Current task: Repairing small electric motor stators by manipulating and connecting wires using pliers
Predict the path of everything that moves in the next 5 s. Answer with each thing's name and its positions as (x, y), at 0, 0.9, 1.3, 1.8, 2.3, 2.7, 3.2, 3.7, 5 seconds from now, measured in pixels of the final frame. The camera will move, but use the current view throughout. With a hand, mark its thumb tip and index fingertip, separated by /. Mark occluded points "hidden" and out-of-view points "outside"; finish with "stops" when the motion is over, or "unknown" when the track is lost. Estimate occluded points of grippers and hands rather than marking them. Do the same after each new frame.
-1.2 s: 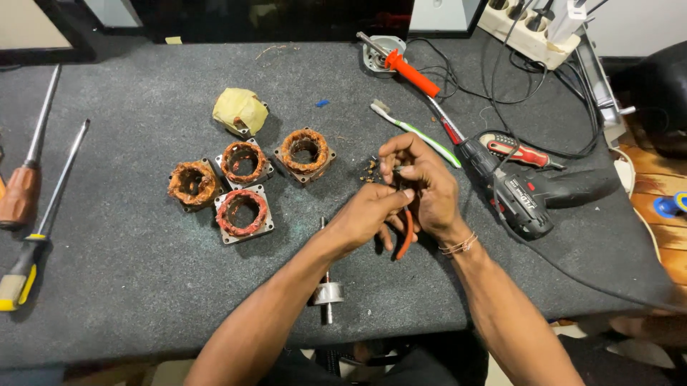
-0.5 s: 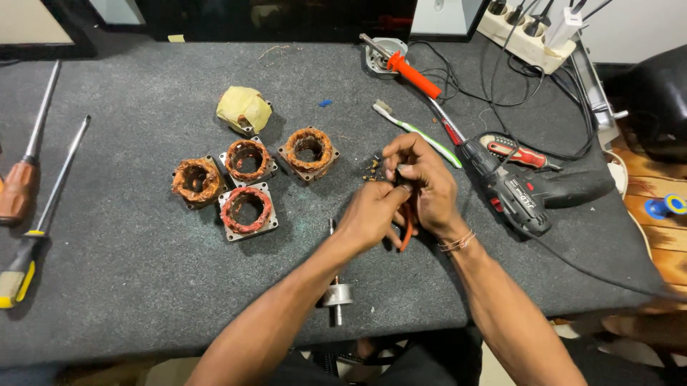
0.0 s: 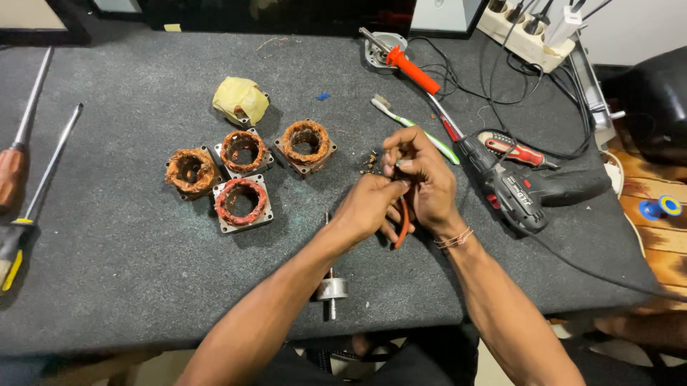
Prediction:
orange-handled pliers: (403, 211) (402, 209) (400, 205) (400, 207) (397, 207) (399, 206) (398, 208) (397, 204) (394, 194)
left hand: (411, 185)/(404, 203) (406, 185)/(407, 204) (402, 179)/(403, 204) (402, 183)/(403, 200) (404, 182)/(405, 203) (407, 183)/(407, 204) (404, 185)/(404, 204) (395, 176)/(398, 195) (402, 171)/(402, 193)
right hand: (406, 169)/(388, 145) (401, 169)/(388, 143) (402, 160)/(394, 136) (398, 163)/(386, 140) (400, 157)/(392, 137) (400, 154)/(391, 138) (395, 160)/(386, 143) (395, 159)/(390, 139) (411, 135)/(401, 127)

